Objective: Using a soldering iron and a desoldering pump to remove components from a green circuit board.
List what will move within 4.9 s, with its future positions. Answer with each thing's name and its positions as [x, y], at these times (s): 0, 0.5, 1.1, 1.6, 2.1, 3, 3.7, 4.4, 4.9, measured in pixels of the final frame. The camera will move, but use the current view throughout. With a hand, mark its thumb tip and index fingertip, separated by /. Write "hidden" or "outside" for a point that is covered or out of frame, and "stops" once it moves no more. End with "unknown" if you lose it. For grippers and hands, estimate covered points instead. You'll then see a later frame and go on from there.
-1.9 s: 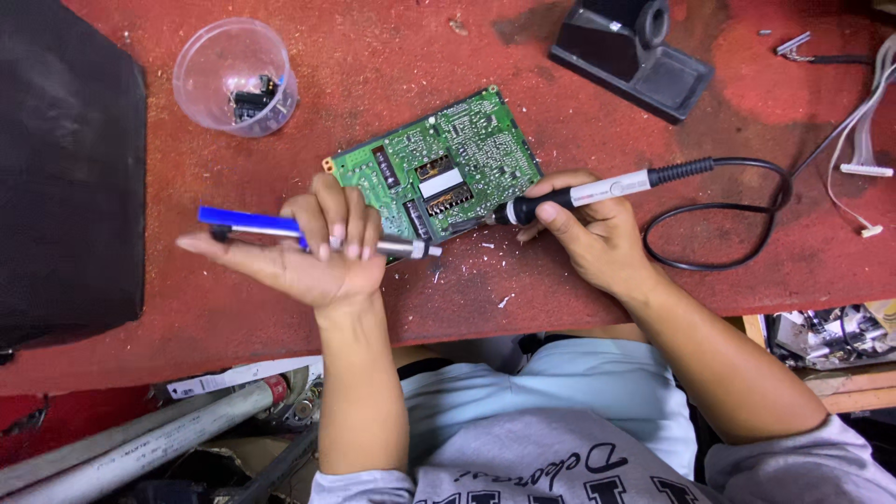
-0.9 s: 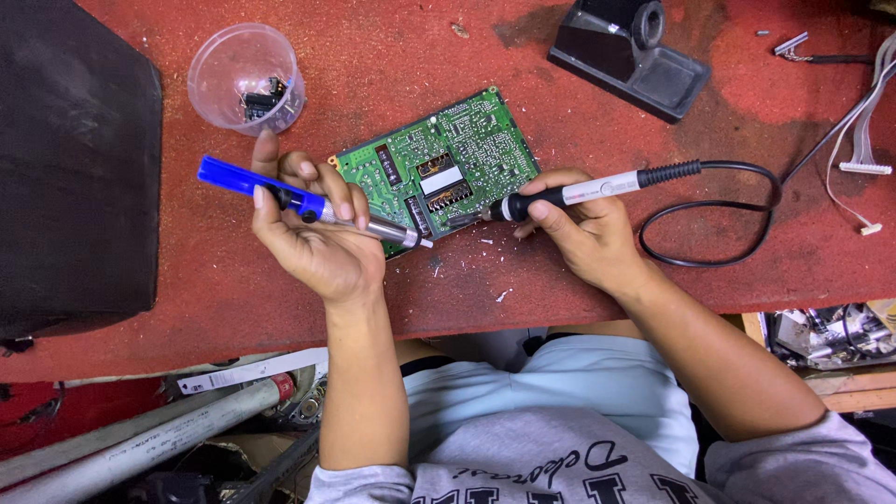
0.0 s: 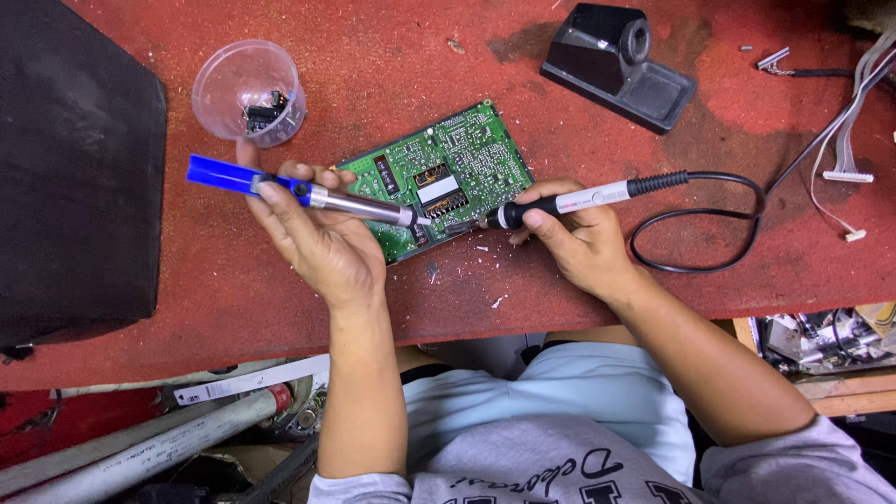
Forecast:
blue and silver desoldering pump: [308, 195] [338, 187] [350, 187] [373, 175] [421, 165] [338, 171] [318, 181] [307, 189] [298, 197]
corded soldering iron: [563, 203] [592, 185] [593, 185] [594, 186] [594, 185] [572, 198] [564, 203] [584, 219] [551, 252]
left hand: [261, 189]/[253, 155] [287, 188]/[319, 129] [296, 170]/[373, 153] [341, 160]/[407, 149] [432, 165]/[451, 143] [336, 167]/[314, 127] [304, 175]/[281, 135] [284, 183]/[263, 149] [264, 195]/[275, 168]
right hand: [526, 215]/[520, 197] [561, 187]/[549, 177] [562, 186]/[551, 178] [561, 187]/[551, 179] [563, 188]/[552, 177] [533, 206]/[527, 192] [525, 215]/[520, 200] [530, 217]/[543, 196] [509, 241]/[512, 220]

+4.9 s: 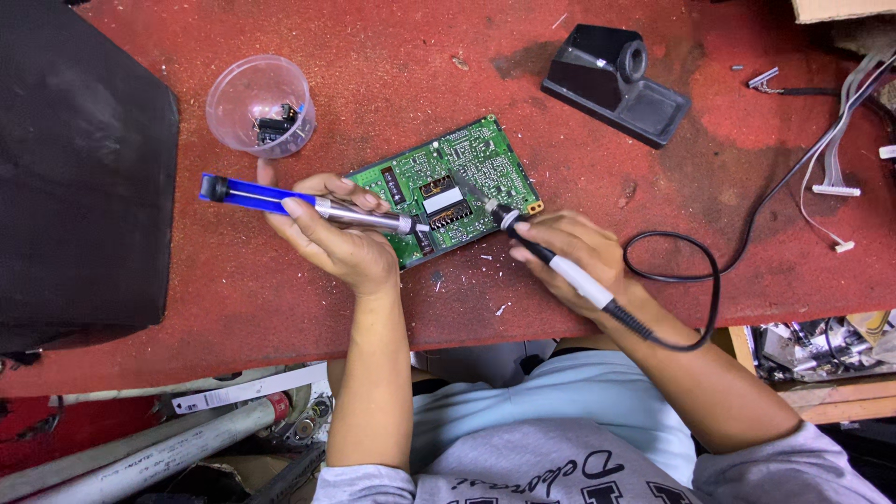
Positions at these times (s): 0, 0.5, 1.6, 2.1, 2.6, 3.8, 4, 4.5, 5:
blue and silver desoldering pump: [314, 207] [317, 206] [304, 218] [309, 178] [325, 152] [342, 120] [338, 115] [337, 129] [314, 146]
corded soldering iron: [554, 260] [617, 235] [576, 211] [745, 112] [673, 39] [630, 111] [616, 119] [592, 127] [585, 125]
green circuit board: [440, 195] [440, 195] [441, 198] [462, 208] stops
left hand: [281, 205]/[292, 180] [292, 204]/[268, 169] [265, 209]/[276, 186] [275, 163]/[276, 129] [235, 128]/[340, 168] [319, 107]/[319, 76] [304, 101]/[321, 70] [278, 122]/[343, 93] [247, 130]/[309, 125]
right hand: [513, 250]/[516, 230] [555, 226]/[568, 202] [549, 212]/[553, 168] [772, 89]/[708, 80] outside/[643, 36] [615, 98]/[585, 116] [586, 113]/[577, 120] [562, 125]/[562, 127] [555, 120]/[557, 122]

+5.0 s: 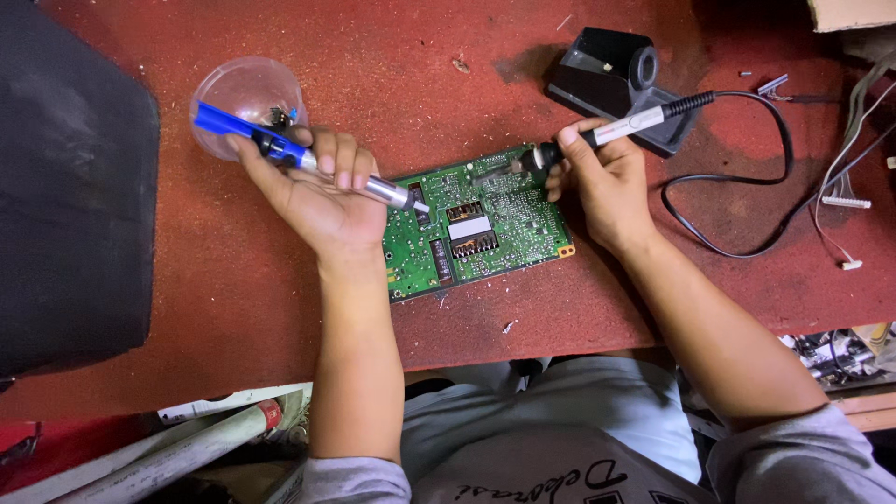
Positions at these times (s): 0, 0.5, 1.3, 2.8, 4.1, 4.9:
blue and silver desoldering pump: [311, 161] [314, 155] [324, 154] [350, 136] [437, 109] [348, 120]
corded soldering iron: [595, 136] [600, 133] [604, 133] [602, 136] [622, 128] [601, 137]
left hand: [237, 145]/[305, 139] [247, 142]/[312, 135] [258, 136]/[325, 133] [293, 128]/[363, 117] [458, 108]/[464, 102] [344, 108]/[358, 87]
right hand: [565, 131]/[566, 132] [572, 127]/[572, 130] [576, 126]/[575, 130] [572, 128]/[573, 131] [592, 122]/[596, 127] [571, 133]/[574, 137]

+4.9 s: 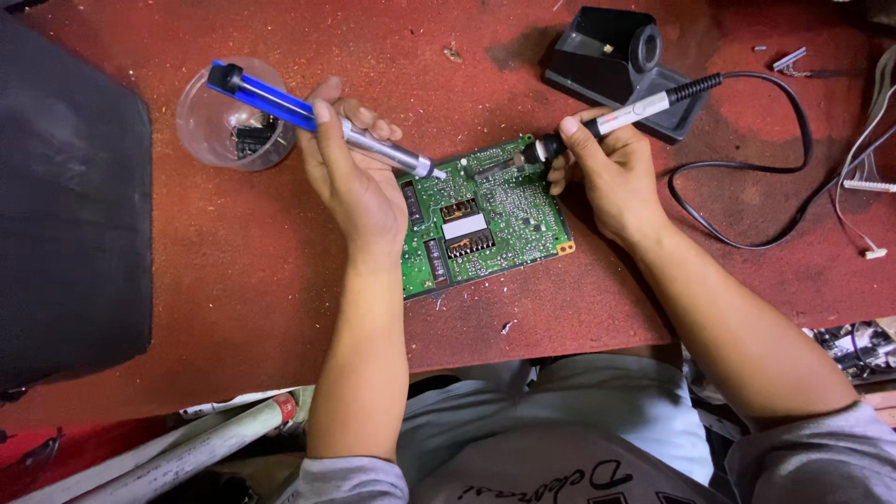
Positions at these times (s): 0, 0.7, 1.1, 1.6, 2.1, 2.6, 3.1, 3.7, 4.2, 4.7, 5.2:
blue and silver desoldering pump: [328, 123] [322, 127] [325, 125] [336, 122] [341, 124] [345, 151] [299, 173] [330, 143] [300, 181] [299, 176] [365, 173]
corded soldering iron: [599, 126] [599, 124] [600, 124] [597, 124] [598, 123] [613, 117] [614, 115] [592, 146] [603, 139] [606, 136] [610, 131]
left hand: [321, 112]/[336, 88] [315, 111]/[333, 91] [320, 111]/[337, 90] [337, 112]/[349, 91] [338, 111]/[358, 97] [260, 159]/[368, 155] [185, 188]/[314, 192] [289, 155]/[346, 112] [199, 189]/[324, 199] [220, 158]/[264, 76] [330, 135]/[321, 87]
right hand: [566, 124]/[570, 127] [569, 121]/[569, 130] [568, 121]/[568, 129] [568, 120]/[567, 126] [568, 121]/[567, 129] [587, 108]/[578, 115] [588, 110]/[577, 120] [549, 152]/[550, 133] [565, 140]/[563, 126] [570, 136]/[567, 124] [573, 131]/[568, 118]

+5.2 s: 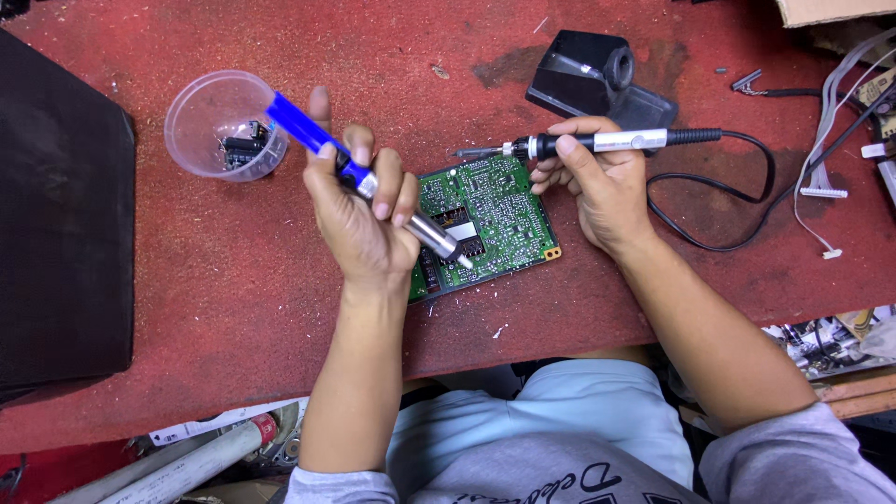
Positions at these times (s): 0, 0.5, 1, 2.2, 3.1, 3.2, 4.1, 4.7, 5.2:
blue and silver desoldering pump: [364, 181] [368, 184] [339, 183] [274, 182] [285, 155] [285, 148] [280, 154] [292, 162] [308, 150]
corded soldering iron: [594, 141] [577, 237] [552, 278] [519, 291] [668, 88] [637, 100] [567, 112] [571, 116] [568, 122]
left hand: [330, 143]/[322, 97] [312, 150]/[345, 104] [269, 155]/[305, 111] [193, 172]/[216, 118] [236, 145]/[252, 127] [237, 138]/[252, 116] [211, 165]/[269, 120] [211, 160]/[283, 139] [251, 139]/[305, 121]
right hand: [560, 141]/[555, 130] [521, 244]/[543, 209] [523, 267]/[517, 251] [487, 302]/[482, 273] [644, 76]/[627, 83] [608, 94]/[598, 108] [551, 102]/[535, 116] [555, 105]/[537, 122] [550, 113]/[539, 124]

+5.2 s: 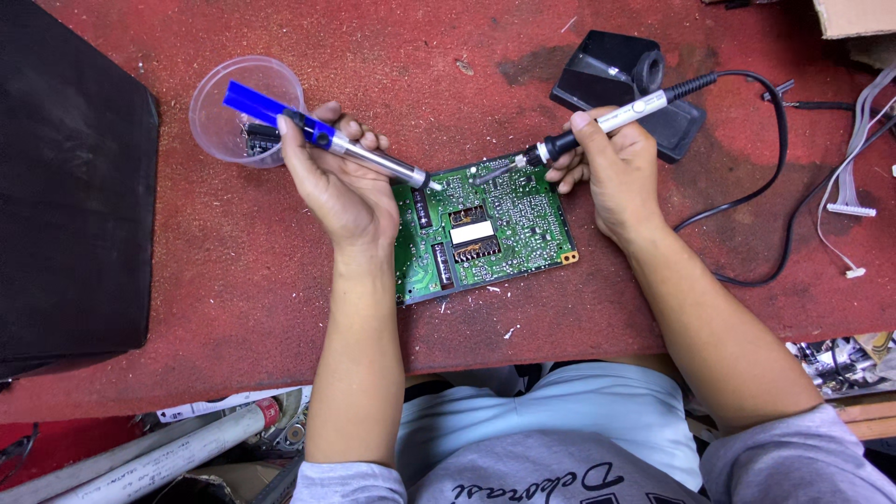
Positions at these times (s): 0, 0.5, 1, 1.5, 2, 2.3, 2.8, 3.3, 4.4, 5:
blue and silver desoldering pump: [333, 140] [329, 141] [328, 141] [326, 141] [325, 142] [325, 143] [312, 145] [318, 139] [338, 138] [339, 136]
left hand: [279, 127]/[331, 111] [275, 128]/[326, 112] [273, 131]/[324, 115] [272, 133]/[323, 114] [269, 133]/[321, 114] [265, 137]/[317, 115] [253, 137]/[305, 116] [267, 133]/[315, 110] [289, 129]/[339, 109] [293, 129]/[340, 109]
right hand: [578, 116]/[566, 126] [579, 115]/[568, 127] [587, 109]/[571, 123] [591, 108]/[575, 122] [591, 109]/[576, 121] [585, 113]/[570, 125] [565, 128]/[556, 132] [587, 114]/[576, 124] stops

